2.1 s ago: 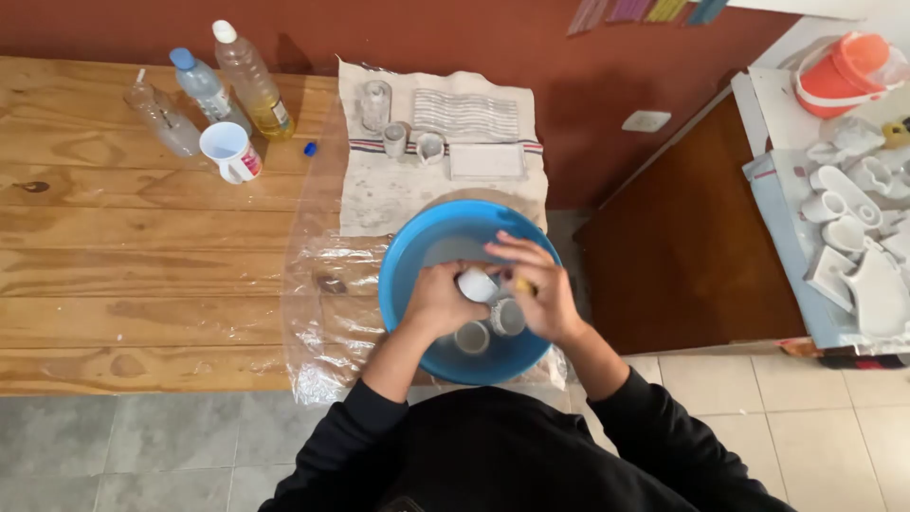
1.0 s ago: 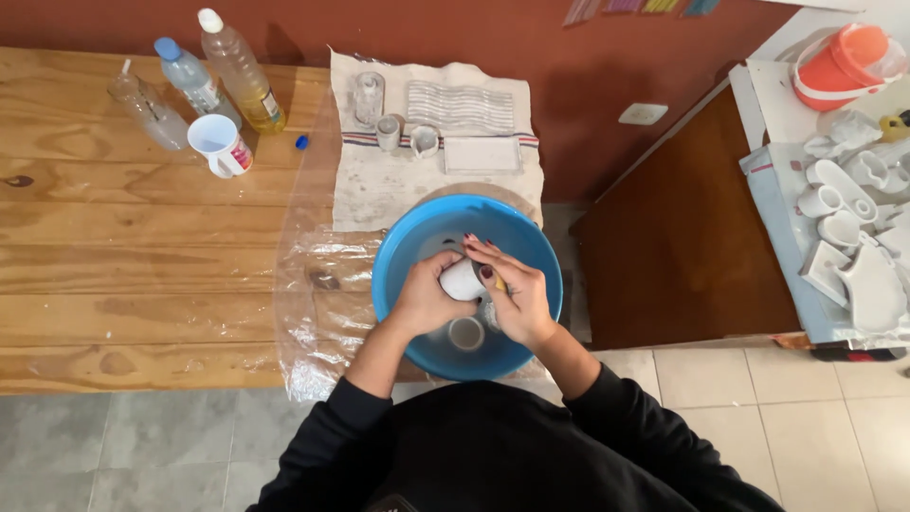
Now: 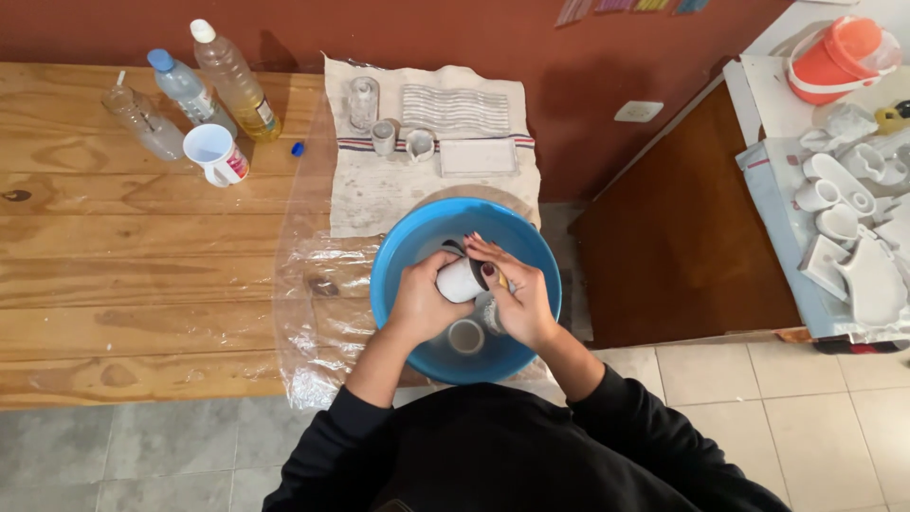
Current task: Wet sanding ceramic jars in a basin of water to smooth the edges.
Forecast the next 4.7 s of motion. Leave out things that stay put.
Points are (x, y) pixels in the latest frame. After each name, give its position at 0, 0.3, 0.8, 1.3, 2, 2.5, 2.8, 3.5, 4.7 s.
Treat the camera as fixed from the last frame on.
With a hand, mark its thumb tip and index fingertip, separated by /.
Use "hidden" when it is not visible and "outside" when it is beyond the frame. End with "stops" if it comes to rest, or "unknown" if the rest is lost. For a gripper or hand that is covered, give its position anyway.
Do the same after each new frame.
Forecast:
black sandpaper sheet: (478, 265) (482, 266) (481, 261) (481, 261) (496, 260) (489, 262) (488, 269) stops
left hand: (472, 298)/(462, 262) (475, 300)/(464, 263) (475, 298)/(464, 264) (473, 299)/(463, 261) (477, 295)/(461, 260) (475, 294)/(460, 258) (470, 285)/(452, 255) (467, 281)/(447, 250) (466, 280)/(443, 253)
right hand: (483, 267)/(469, 250) (489, 266)/(472, 254) (491, 264)/(475, 254) (489, 266)/(473, 254) (517, 257)/(505, 244) (499, 258)/(484, 245) (501, 263)/(487, 252) (503, 269)/(487, 258) (497, 280)/(487, 264)

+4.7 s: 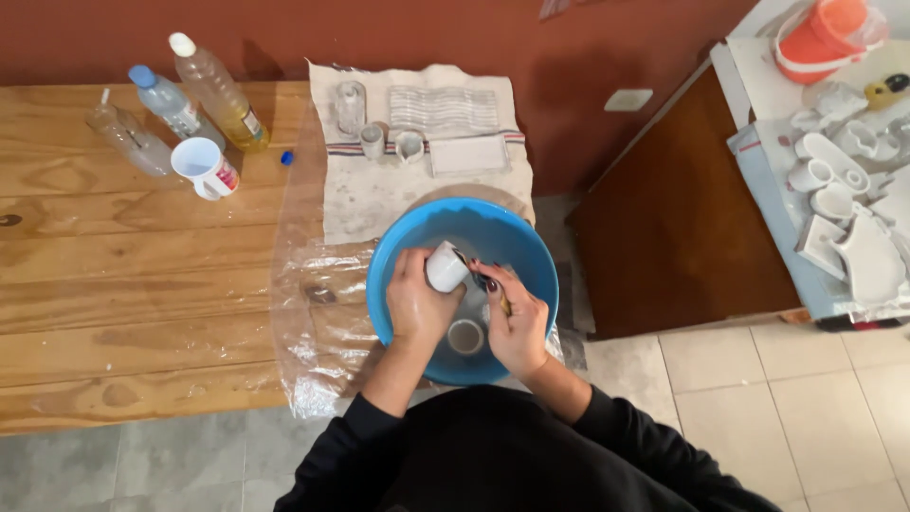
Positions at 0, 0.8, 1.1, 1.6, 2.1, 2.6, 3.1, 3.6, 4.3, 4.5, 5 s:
smooth white cylindrical jar: (446, 266) (453, 276) (450, 273) (457, 272) (458, 273) (457, 277) stops
left hand: (460, 282)/(436, 256) (469, 289)/(444, 262) (464, 287)/(440, 263) (476, 289)/(454, 267) (480, 290)/(457, 268) (480, 291)/(454, 271) (476, 289)/(449, 271) (473, 287)/(444, 270) (477, 298)/(454, 274) (474, 294)/(451, 270) (477, 300)/(456, 276)
right hand: (490, 280)/(480, 265) (485, 255)/(468, 245) (489, 259)/(473, 249) (505, 261)/(487, 249) (505, 258)/(487, 249) (499, 255)/(479, 247) (502, 261)/(484, 254) (505, 267)/(487, 259) (491, 258)/(470, 252) (488, 274)/(466, 266) (499, 269)/(476, 259)

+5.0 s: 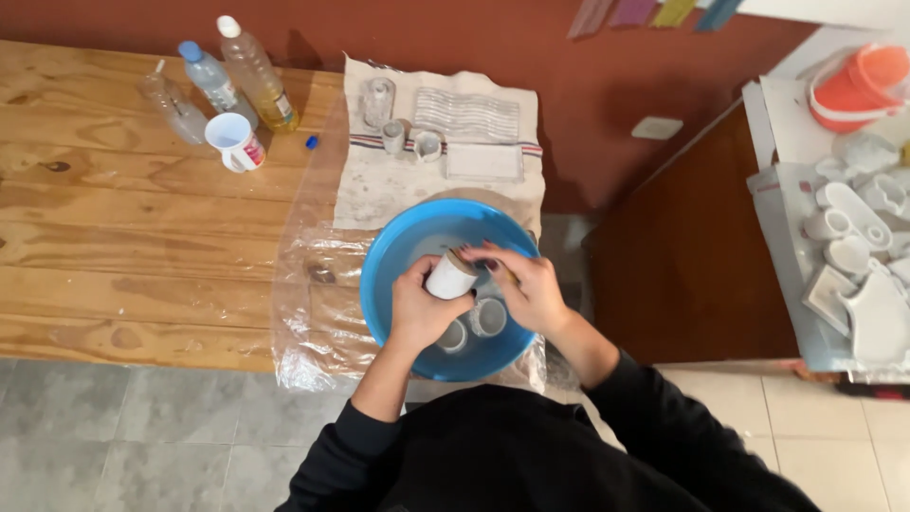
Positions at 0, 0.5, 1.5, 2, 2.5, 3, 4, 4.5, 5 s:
black sandpaper sheet: (476, 265) (463, 262) (475, 274) (476, 274) (454, 265) (506, 248) (518, 270) (516, 272) (513, 276)
left hand: (470, 294)/(453, 268) (468, 293)/(454, 270) (465, 290)/(448, 266) (467, 296)/(451, 271) (466, 298)/(448, 271) (446, 292)/(437, 260) (443, 271)/(448, 256) (457, 269)/(466, 258) (445, 284)/(446, 240)
right hand: (493, 263)/(471, 251) (470, 258)/(450, 250) (488, 278)/(468, 267) (497, 276)/(473, 270) (463, 265)/(440, 254) (524, 246)/(509, 236) (536, 265)/(525, 256) stops

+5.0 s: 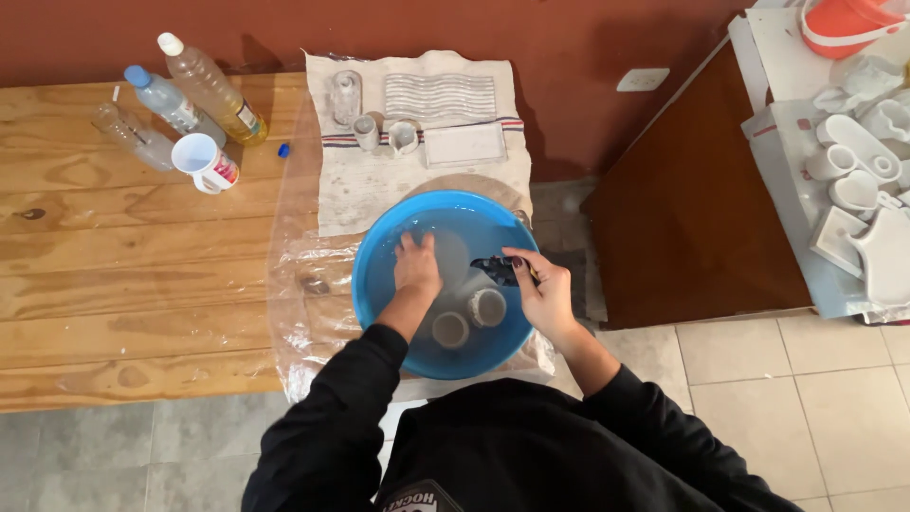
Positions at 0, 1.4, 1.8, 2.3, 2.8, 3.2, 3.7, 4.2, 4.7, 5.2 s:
smooth white cylindrical jar: hidden hidden hidden hidden (435, 273) (456, 268) (343, 215) (347, 148) stops
black sandpaper sheet: (498, 270) (457, 273) (485, 262) (493, 268) (500, 268) (540, 289) (592, 326) (575, 294) (533, 277) (534, 253)
left hand: (436, 280)/(430, 235) (416, 241)/(421, 243) (436, 275)/(440, 248) (445, 253)/(454, 235) (423, 256)/(411, 265) (456, 280)/(460, 259) (366, 216)/(327, 209) (378, 219)/(345, 204) (455, 303)/(464, 290) (484, 275)/(486, 269)
right hand: (516, 260)/(506, 250) (462, 249)/(458, 248) (489, 234)/(485, 236) (495, 241)/(494, 241) (506, 244)/(500, 241) (552, 265)/(544, 261) (609, 302)/(598, 298) (584, 290)/(578, 275) (552, 263)/(539, 260) (554, 241)/(543, 239)

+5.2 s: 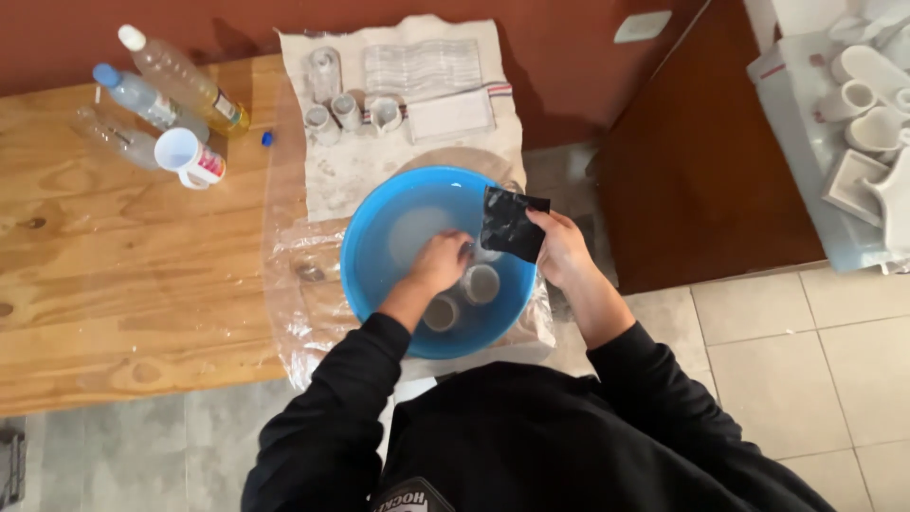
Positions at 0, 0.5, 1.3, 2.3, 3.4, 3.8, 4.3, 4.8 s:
black sandpaper sheet: (513, 223) (519, 226) (456, 222) (431, 227) (425, 228) (417, 226) (434, 228) (434, 242)
ribbed white jar: (481, 252) (478, 237) (422, 243) (431, 250) (428, 243) (431, 246) (433, 246) (422, 246)
left hand: (467, 250)/(468, 243) (486, 261)/(478, 240) (429, 256)/(414, 223) (439, 261)/(428, 235) (431, 248)/(436, 241) (437, 256)/(438, 245) (441, 265)/(426, 234) (434, 259)/(420, 233)
right hand: (533, 210)/(522, 209) (537, 215)/(525, 213) (470, 224)/(465, 225) (449, 235)/(427, 215) (440, 230)/(416, 214) (437, 239)/(410, 222) (453, 235)/(438, 217) (454, 258)/(434, 249)

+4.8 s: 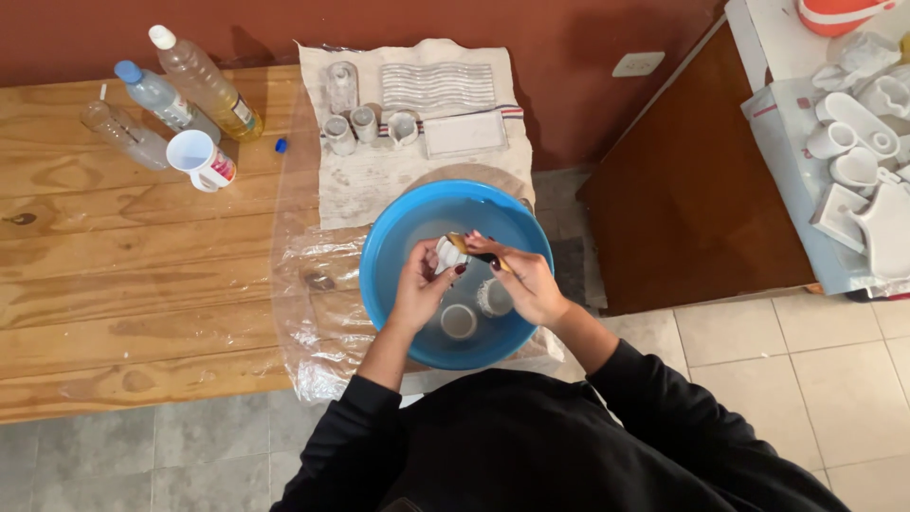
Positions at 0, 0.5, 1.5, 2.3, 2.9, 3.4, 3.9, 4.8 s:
black sandpaper sheet: (473, 250) (460, 240) (459, 242) (480, 246) (469, 231) stops
right hand: (492, 267)/(473, 257) (477, 255)/(454, 236) (475, 255)/(451, 238) (495, 241)/(473, 226) (481, 240)/(463, 217) (482, 241)/(466, 222) (483, 239)/(468, 228) (493, 240)/(478, 222)

